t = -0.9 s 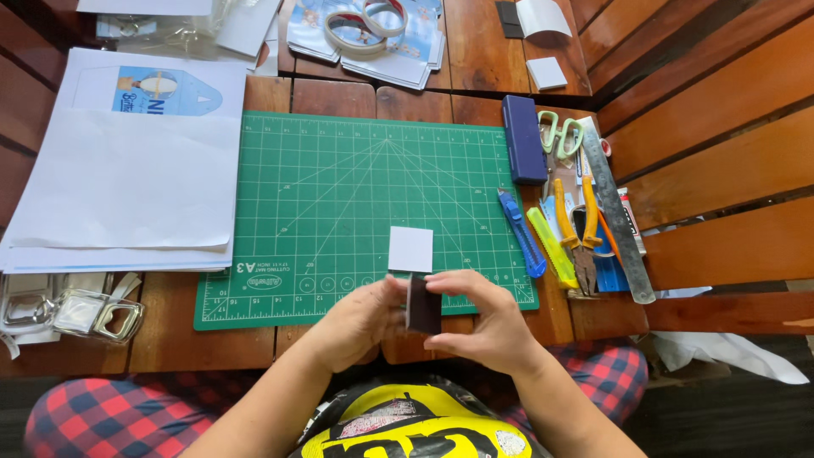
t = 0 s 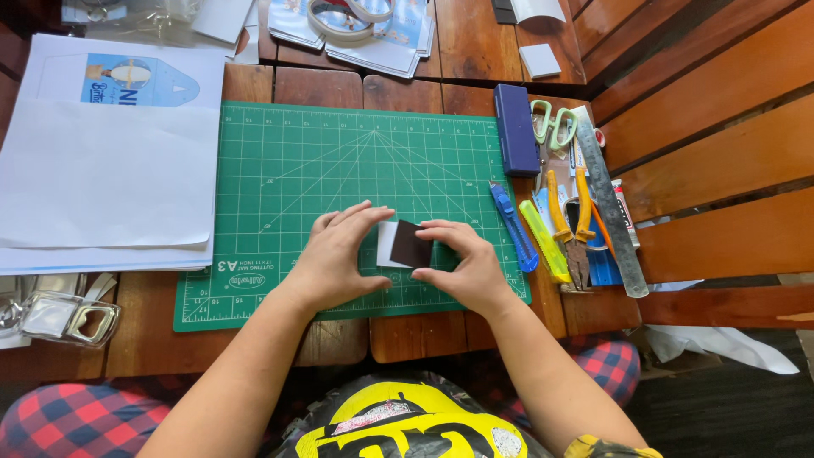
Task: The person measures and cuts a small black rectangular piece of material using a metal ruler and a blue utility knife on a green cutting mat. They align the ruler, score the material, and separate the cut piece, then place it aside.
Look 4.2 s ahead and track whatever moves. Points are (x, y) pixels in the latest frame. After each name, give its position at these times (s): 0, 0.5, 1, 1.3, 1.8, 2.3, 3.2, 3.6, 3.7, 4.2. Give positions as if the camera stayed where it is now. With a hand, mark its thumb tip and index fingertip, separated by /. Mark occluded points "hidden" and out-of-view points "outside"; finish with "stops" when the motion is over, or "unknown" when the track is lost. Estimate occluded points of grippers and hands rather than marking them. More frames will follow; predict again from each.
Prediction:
left hand: (386, 287)/(390, 213) (383, 274)/(386, 211) (381, 274)/(385, 223) (382, 273)/(385, 223) (384, 271)/(386, 222) (382, 268)/(387, 228) (379, 259)/(386, 224) stops
right hand: (414, 275)/(420, 233) (411, 273)/(411, 215) (409, 275)/(410, 213) (409, 274)/(409, 213) (409, 275)/(409, 213) (408, 275)/(409, 211) (420, 265)/(418, 225) (420, 265)/(418, 226) (420, 265)/(418, 226) (441, 237)/(430, 211)

